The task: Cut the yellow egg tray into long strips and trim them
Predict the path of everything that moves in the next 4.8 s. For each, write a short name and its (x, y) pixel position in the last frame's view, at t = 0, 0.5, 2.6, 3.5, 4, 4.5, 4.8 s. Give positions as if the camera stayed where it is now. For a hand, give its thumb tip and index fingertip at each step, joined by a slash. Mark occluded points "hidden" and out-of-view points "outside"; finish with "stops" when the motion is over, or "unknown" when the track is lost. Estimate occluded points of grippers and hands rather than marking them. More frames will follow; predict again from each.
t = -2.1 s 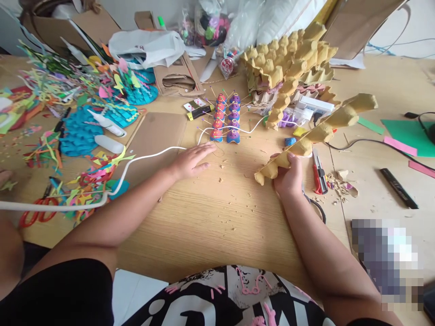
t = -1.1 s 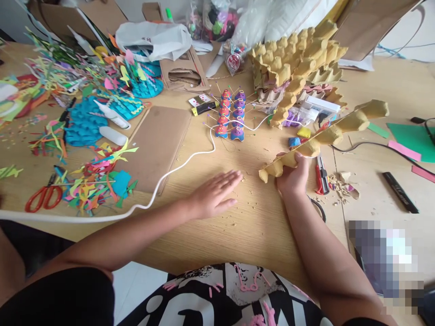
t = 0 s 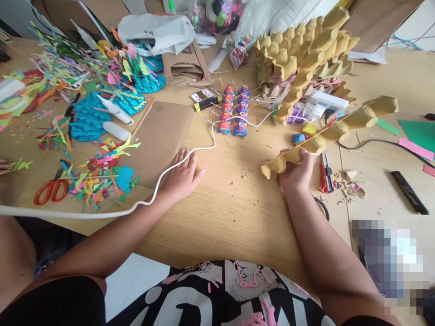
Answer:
yellow egg tray strip: (330, 135) (331, 135) (332, 145) (334, 144) (334, 145) (336, 152) (338, 153)
left hand: (203, 171)/(196, 153) (225, 199)/(228, 174) (249, 174)/(241, 149) (259, 175)/(258, 152) (254, 170)/(251, 146) (270, 164)/(270, 145) (284, 151)/(283, 135)
right hand: (303, 148)/(296, 149) (304, 148)/(297, 149) (312, 150)/(304, 150) (312, 151)/(308, 150) (312, 151)/(307, 150) (328, 153)/(309, 149) (328, 154)/(316, 151)

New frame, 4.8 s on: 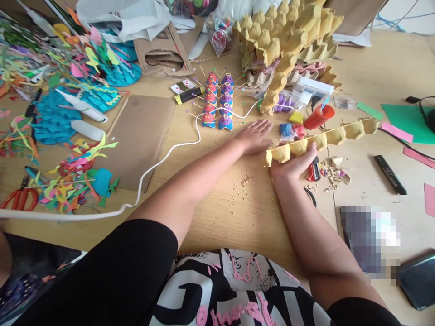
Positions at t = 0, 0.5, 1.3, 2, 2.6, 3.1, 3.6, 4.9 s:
yellow egg tray strip: (324, 140) (336, 142) (341, 168) (333, 171) (338, 168) (344, 162) (306, 133) (301, 152)
black-handled scissors: (310, 195) (310, 195) (310, 195) (310, 195) (285, 180) (289, 172) (259, 155) (248, 169)
small egg tray scraps: (243, 187) (241, 195) (244, 190) (250, 203) (252, 199) (255, 195) stops
left hand: (272, 141)/(271, 125) (256, 187)/(270, 175) (275, 174)/(285, 164) (268, 201)/(282, 189) (253, 207)/(253, 181) (230, 174)/(225, 153) unknown
right hand: (315, 142)/(302, 139) (330, 140)/(319, 137) (312, 201)/(300, 197) (304, 199)/(292, 195) (325, 168)/(316, 175) (338, 154)/(323, 168) (295, 132)/(284, 141) (287, 182)/(276, 177)

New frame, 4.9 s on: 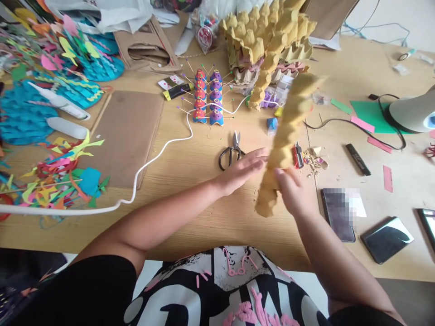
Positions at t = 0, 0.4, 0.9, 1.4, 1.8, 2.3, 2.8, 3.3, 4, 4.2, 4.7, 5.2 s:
yellow egg tray strip: (287, 140) (230, 145) (232, 141) (234, 145) (235, 145) (235, 143) (234, 144) (234, 143) (234, 143) (233, 142) (228, 141) (226, 140)
black-handled scissors: (232, 152) (232, 152) (232, 152) (232, 152) (232, 152) (232, 152) (232, 152) (232, 152) (232, 152) (232, 152) (232, 152) (238, 145)
red utility knife: (298, 155) (298, 155) (298, 155) (298, 155) (298, 155) (296, 147) (261, 171) (260, 172) (260, 172) (260, 172) (289, 162) (294, 161)
small egg tray scraps: (248, 185) (248, 185) (292, 175) (297, 171) (297, 171) (297, 171) (297, 171) (306, 161) (311, 159) stops
left hand: (261, 159)/(269, 148) (222, 142)/(236, 147) (221, 147)/(236, 149) (223, 150)/(237, 152) (224, 150)/(238, 154) (224, 148)/(239, 153) (223, 150)/(236, 153) (223, 150)/(236, 151) (223, 150)/(236, 153) (221, 148)/(234, 151) (220, 144)/(234, 146) (216, 142)/(232, 144)
right hand: (276, 167)/(267, 165) (241, 232)/(234, 205) (256, 199)/(261, 174) (257, 204)/(258, 179) (290, 167)/(292, 154) (293, 153)/(302, 157) (276, 183)/(272, 169) (283, 181)/(288, 157) (284, 185)/(280, 164) (282, 160)/(285, 145) (289, 164)/(290, 155) (228, 160)/(231, 145)

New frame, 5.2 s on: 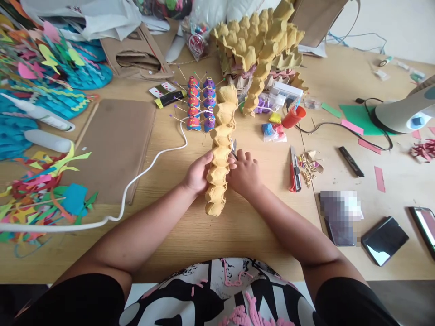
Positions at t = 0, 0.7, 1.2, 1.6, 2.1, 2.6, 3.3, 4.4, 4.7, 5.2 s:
yellow egg tray strip: (222, 149) (224, 151) (226, 152) (226, 153) (226, 154) (229, 153) (230, 150) (242, 138) (254, 139) (264, 125)
yellow egg tray strip: (266, 62) (266, 62) (279, 37) (261, 15) (254, 23) (259, 27) stops
black-handled scissors: (235, 154) (265, 158) (265, 158) (265, 158) (265, 158) (265, 158) (267, 162) (273, 163) (285, 157) (292, 154)
left hand: (212, 152)/(228, 152) (215, 151)/(228, 155) (217, 152)/(231, 154) (217, 152)/(230, 154) (218, 152)/(232, 154) (225, 154)/(235, 153) (224, 154)/(233, 153) (242, 134)/(249, 140) (251, 152)/(256, 142) (255, 159)/(254, 145)
right hand: (224, 168)/(226, 152) (246, 121)/(245, 107) (295, 60)/(284, 47) (254, 39)/(251, 39) (265, 39)/(260, 41) (248, 146)/(242, 144) (266, 166)/(271, 155) (249, 167)/(251, 152) (256, 161)/(262, 147) (267, 152)/(277, 144)

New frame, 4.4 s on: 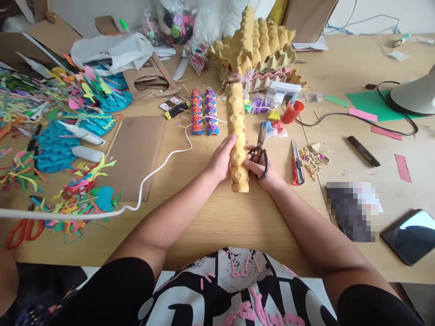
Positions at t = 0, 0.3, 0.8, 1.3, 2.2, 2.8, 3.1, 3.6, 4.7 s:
yellow egg tray strip: (237, 137) (247, 135) (257, 123) (244, 112) (244, 116) (240, 113) (233, 106) (230, 101) (211, 86)
black-handled scissors: (259, 152) (269, 146) (278, 144) (268, 147) (261, 154) (262, 152) (258, 156) (250, 157) (249, 157)
left hand: (235, 132)/(246, 138) (244, 147)/(251, 139) (250, 154)/(252, 142) (244, 148)/(246, 138) (243, 150)/(249, 141) (242, 147)/(247, 138) (239, 144)/(243, 135) (230, 138)/(237, 129) (229, 140)/(230, 128)
right hand: (245, 162)/(248, 149) (251, 155)/(258, 143) (262, 147)/(272, 139) (254, 156)/(265, 140) (252, 155)/(262, 139) (252, 156)/(264, 141) (252, 159)/(256, 148) (248, 163)/(251, 157) (245, 162)/(249, 155)

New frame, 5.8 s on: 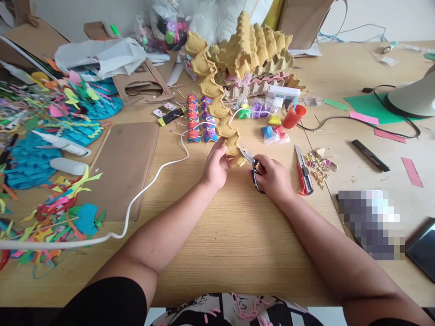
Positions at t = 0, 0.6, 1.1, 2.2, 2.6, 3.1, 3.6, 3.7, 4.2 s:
yellow egg tray strip: (216, 101) (217, 105) (220, 105) (223, 108) (228, 108) stops
right hand: (249, 169)/(251, 162) (247, 168)/(250, 162) (247, 168)/(250, 162) (243, 170)/(249, 167) (242, 177)/(248, 171) (239, 178)/(245, 169) (242, 176)/(246, 167) stops

